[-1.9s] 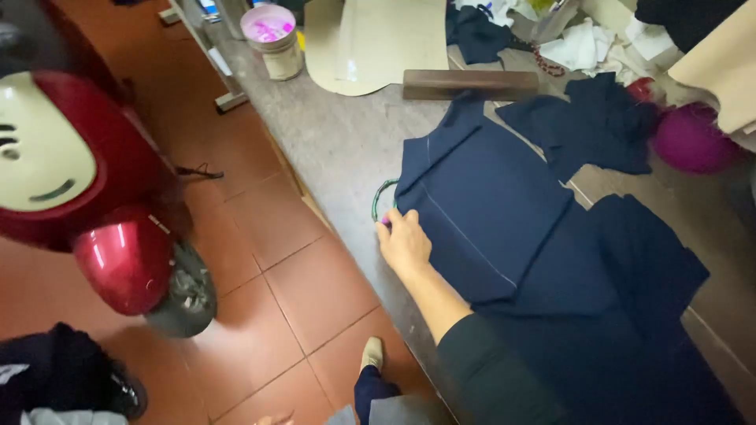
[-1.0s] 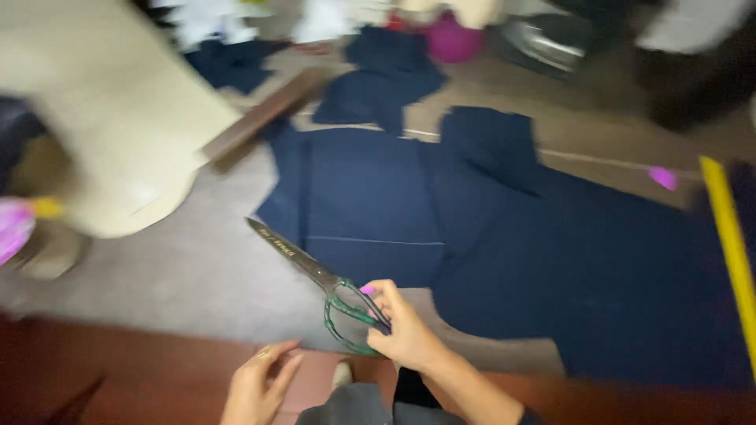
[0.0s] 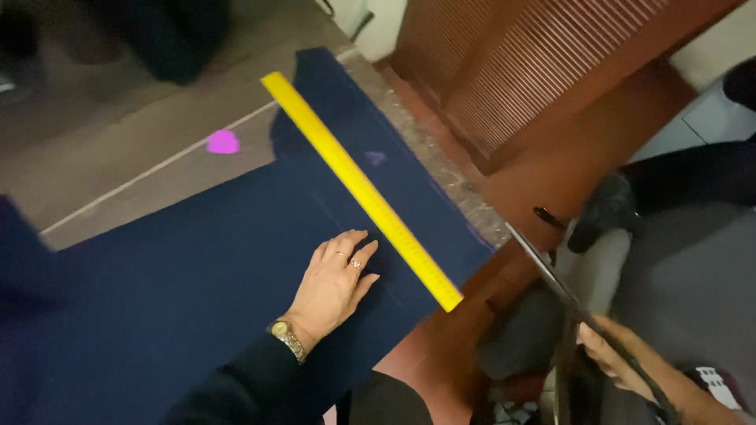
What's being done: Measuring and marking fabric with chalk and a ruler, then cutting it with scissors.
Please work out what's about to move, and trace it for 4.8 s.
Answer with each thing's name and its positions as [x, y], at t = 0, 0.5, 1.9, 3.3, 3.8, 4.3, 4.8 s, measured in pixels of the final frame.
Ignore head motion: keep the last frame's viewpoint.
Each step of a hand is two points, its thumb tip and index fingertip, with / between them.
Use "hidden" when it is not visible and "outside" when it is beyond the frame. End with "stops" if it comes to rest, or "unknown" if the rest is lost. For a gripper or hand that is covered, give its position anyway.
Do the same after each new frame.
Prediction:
large green-handled scissors: [581, 313] [541, 341] [517, 326] stops
pink tailor's chalk: [487, 372] [538, 358] [515, 340] [513, 340] hidden hidden hidden
left hand: [374, 274]/[375, 246] [361, 278]/[369, 244] [355, 282]/[367, 248] stops
right hand: [580, 324]/[576, 350] [556, 346]/[539, 345] [518, 338]/[514, 359] [530, 342]/[515, 328] [528, 345]/[517, 335] [524, 344]/[520, 333] [516, 342]/[511, 368]

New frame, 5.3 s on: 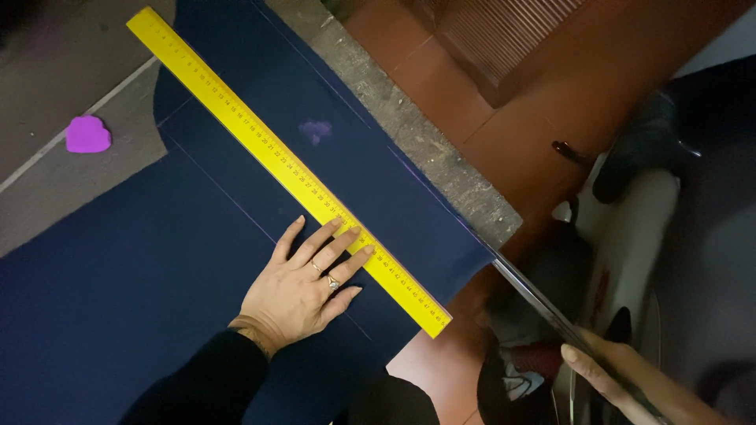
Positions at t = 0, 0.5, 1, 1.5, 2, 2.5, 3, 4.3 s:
large green-handled scissors: [567, 329] [560, 321] [547, 309] [544, 307] [528, 290] [521, 284] [522, 283] [498, 261]
pink tailor's chalk: hidden [555, 338] hidden hidden hidden hidden [533, 324] hidden
right hand: [580, 376]/[567, 333] [587, 366]/[562, 327] [540, 322]/[527, 338] [564, 307]/[571, 347] [526, 309]/[522, 321] [514, 294]/[520, 322] [516, 295]/[521, 326] [484, 266]/[488, 297]

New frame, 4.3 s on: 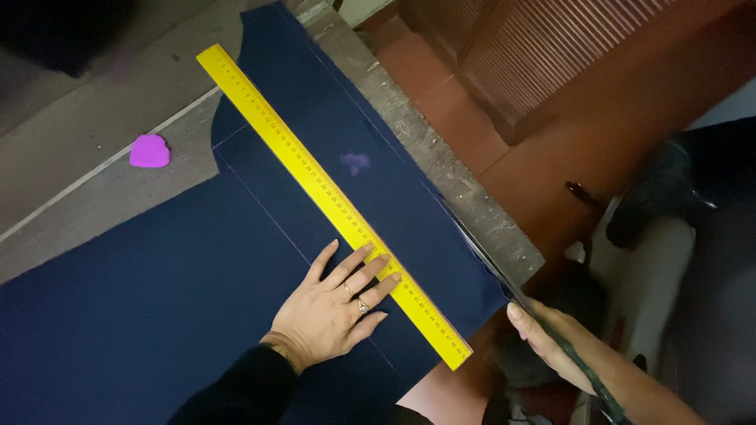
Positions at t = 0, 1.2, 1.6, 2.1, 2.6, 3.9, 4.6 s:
large green-handled scissors: [520, 297] [500, 272] [503, 274] [484, 250] [487, 241] [450, 207] [445, 206]
pink tailor's chalk: hidden hidden hidden hidden [494, 280] [455, 242] hidden
right hand: [506, 302]/[508, 332] [485, 276]/[493, 276] [489, 277]/[497, 311] [466, 250]/[484, 262] [465, 240]/[477, 268] [427, 204]/[448, 224] [423, 208]/[448, 217]

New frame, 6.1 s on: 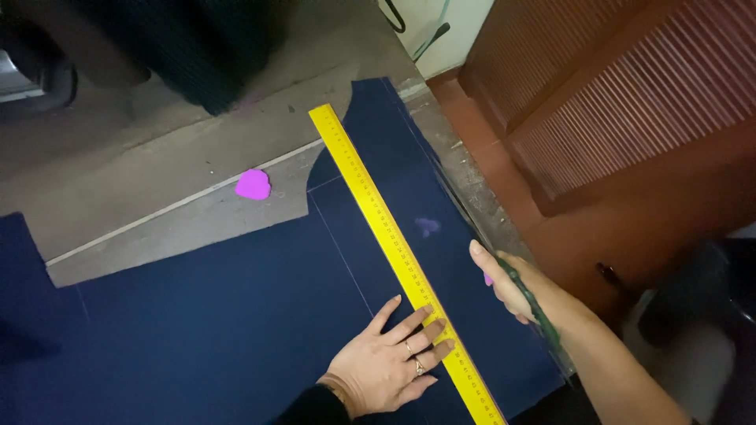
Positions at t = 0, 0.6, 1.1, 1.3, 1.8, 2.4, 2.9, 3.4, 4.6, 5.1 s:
large green-handled scissors: [486, 242] [483, 235] [479, 227] [475, 223] [474, 221] [466, 208] [461, 206] [457, 188] [453, 181] [568, 318]
pink tailor's chalk: [488, 279] [487, 273] [480, 262] [475, 258] [474, 254] [469, 241] [464, 232] [460, 222] [457, 216] [564, 360]
right hand: [474, 242]/[481, 283] [466, 235]/[485, 247] [467, 228]/[475, 271] [461, 224]/[470, 267] [459, 219]/[470, 256] [453, 204]/[465, 252] [444, 205]/[465, 219] [445, 187]/[458, 231] [440, 181]/[465, 228] [557, 325]/[562, 368]

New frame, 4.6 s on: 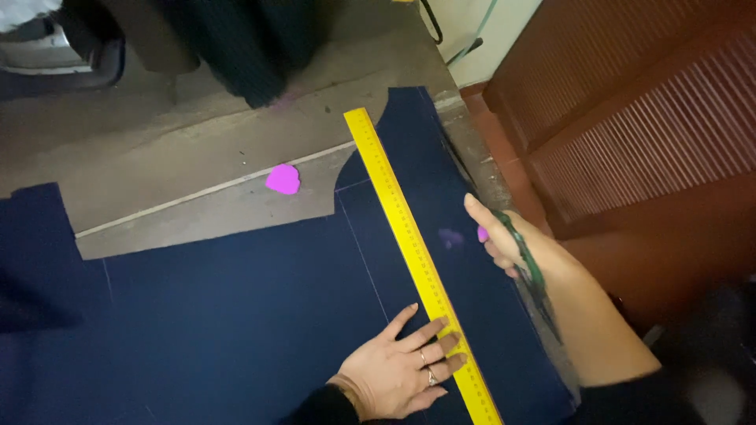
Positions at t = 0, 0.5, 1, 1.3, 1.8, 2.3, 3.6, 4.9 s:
large green-handled scissors: [482, 198] [586, 349] outside outside outside [700, 308] [579, 92] [519, 68]
yellow ruler: [426, 276] [426, 276] [425, 278] [426, 278] [303, 374] [200, 390] [245, 380] [245, 380]
pink tailor's chalk: [482, 234] [579, 392] outside outside outside [700, 347] [597, 113] [534, 79]
left hand: [445, 398]/[465, 365] [447, 399]/[464, 366] [445, 350]/[466, 323] [439, 345]/[457, 334] [372, 408]/[406, 401] [291, 410]/[285, 401] [473, 317]/[432, 296] [477, 171]/[454, 170]
right hand: [469, 197]/[489, 247] [574, 355]/[575, 400] outside outside outside [701, 329]/[695, 359] [585, 103]/[608, 114] [532, 63]/[542, 86]

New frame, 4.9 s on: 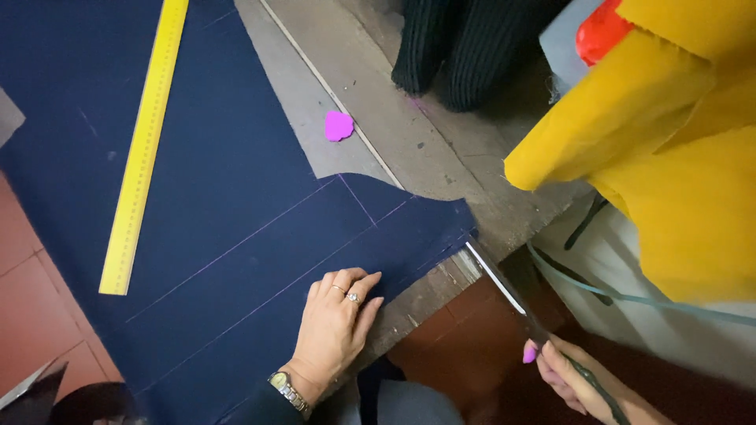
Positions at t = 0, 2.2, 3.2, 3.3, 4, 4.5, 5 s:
large green-handled scissors: [539, 333] hidden [416, 399] [419, 391] [415, 353] stops
pink tailor's chalk: [530, 353] hidden [399, 417] [401, 407] [402, 372] [400, 374] [405, 389]
left hand: [381, 299]/[379, 276] [381, 243]/[377, 242] [353, 251]/[336, 275] [352, 254]/[337, 275] stops

